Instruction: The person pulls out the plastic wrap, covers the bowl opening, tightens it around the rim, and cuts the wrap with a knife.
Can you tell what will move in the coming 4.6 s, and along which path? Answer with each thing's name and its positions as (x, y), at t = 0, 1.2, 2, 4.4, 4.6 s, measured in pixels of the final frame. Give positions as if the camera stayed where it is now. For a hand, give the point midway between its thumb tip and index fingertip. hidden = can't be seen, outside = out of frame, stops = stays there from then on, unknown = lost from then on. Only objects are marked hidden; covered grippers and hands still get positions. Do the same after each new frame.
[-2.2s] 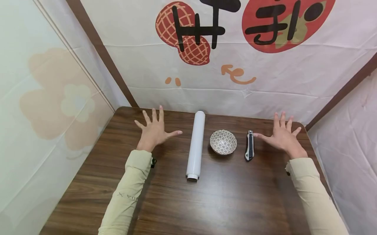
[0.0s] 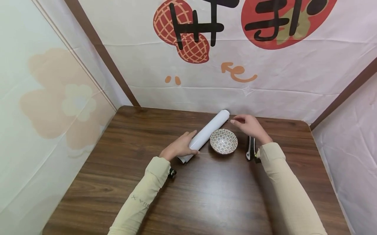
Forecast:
white roll of plastic wrap: (205, 135) (214, 129) (213, 126) (223, 125) (223, 125)
left hand: (190, 141) (180, 138) (176, 124) (190, 121) (190, 122)
right hand: (224, 120) (235, 120) (238, 126) (243, 123) (244, 122)

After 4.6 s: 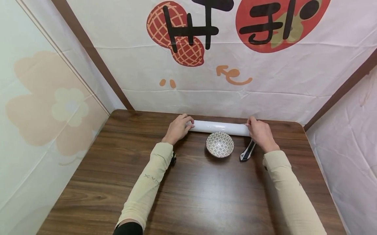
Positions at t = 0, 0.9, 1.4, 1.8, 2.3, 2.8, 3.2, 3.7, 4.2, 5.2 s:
left hand: (186, 125) (199, 126) (199, 124) (197, 121) (194, 127) (191, 124) (187, 123) (187, 124) (188, 121) (187, 112)
right hand: (240, 124) (236, 125) (236, 123) (236, 123) (237, 124) (236, 124) (237, 126) (238, 124) (238, 122) (240, 117)

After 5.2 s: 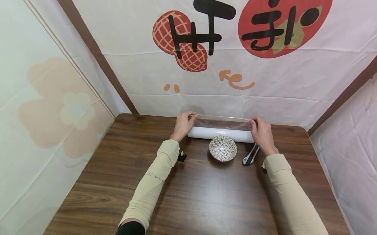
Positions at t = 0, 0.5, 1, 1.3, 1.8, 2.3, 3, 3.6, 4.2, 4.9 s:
left hand: (190, 115) (190, 112) (189, 107) (189, 105) (188, 100) (187, 95) (186, 87) (184, 81) (187, 79) (186, 73)
right hand: (243, 120) (244, 117) (245, 113) (246, 111) (246, 106) (247, 99) (247, 91) (247, 86) (250, 83) (254, 74)

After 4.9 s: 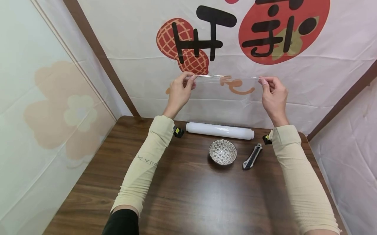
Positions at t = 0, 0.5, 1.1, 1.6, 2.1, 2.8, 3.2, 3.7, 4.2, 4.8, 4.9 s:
left hand: (188, 77) (187, 79) (186, 110) (186, 138) (185, 157) (185, 176) (188, 176) (186, 164) (194, 155) (198, 152) (197, 151)
right hand: (254, 79) (253, 80) (258, 109) (259, 139) (258, 161) (250, 181) (242, 186) (236, 170) (230, 154) (242, 151) (244, 152)

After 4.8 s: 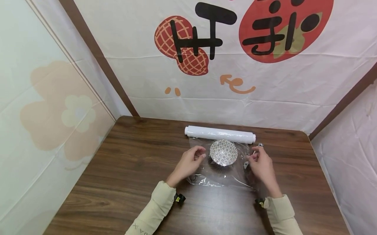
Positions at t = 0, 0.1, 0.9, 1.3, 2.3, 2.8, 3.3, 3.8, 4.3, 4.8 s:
left hand: (197, 153) (197, 152) (187, 148) (194, 149) (199, 149) (200, 146) (201, 152) stops
right hand: (243, 151) (245, 152) (234, 152) (230, 151) (231, 149) (229, 148) (227, 148) (222, 148) stops

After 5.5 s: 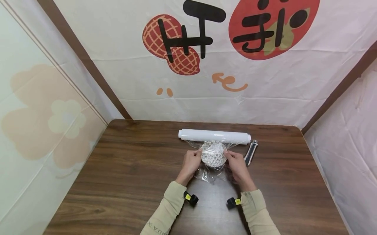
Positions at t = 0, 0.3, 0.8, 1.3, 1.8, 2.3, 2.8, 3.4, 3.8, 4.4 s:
left hand: (192, 154) (195, 153) (195, 150) (198, 162) (192, 156) (192, 159) (190, 159) (189, 157) (189, 154) (183, 155)
right hand: (215, 150) (216, 150) (216, 154) (215, 163) (216, 160) (218, 164) (218, 163) (215, 163) (219, 157) (227, 156)

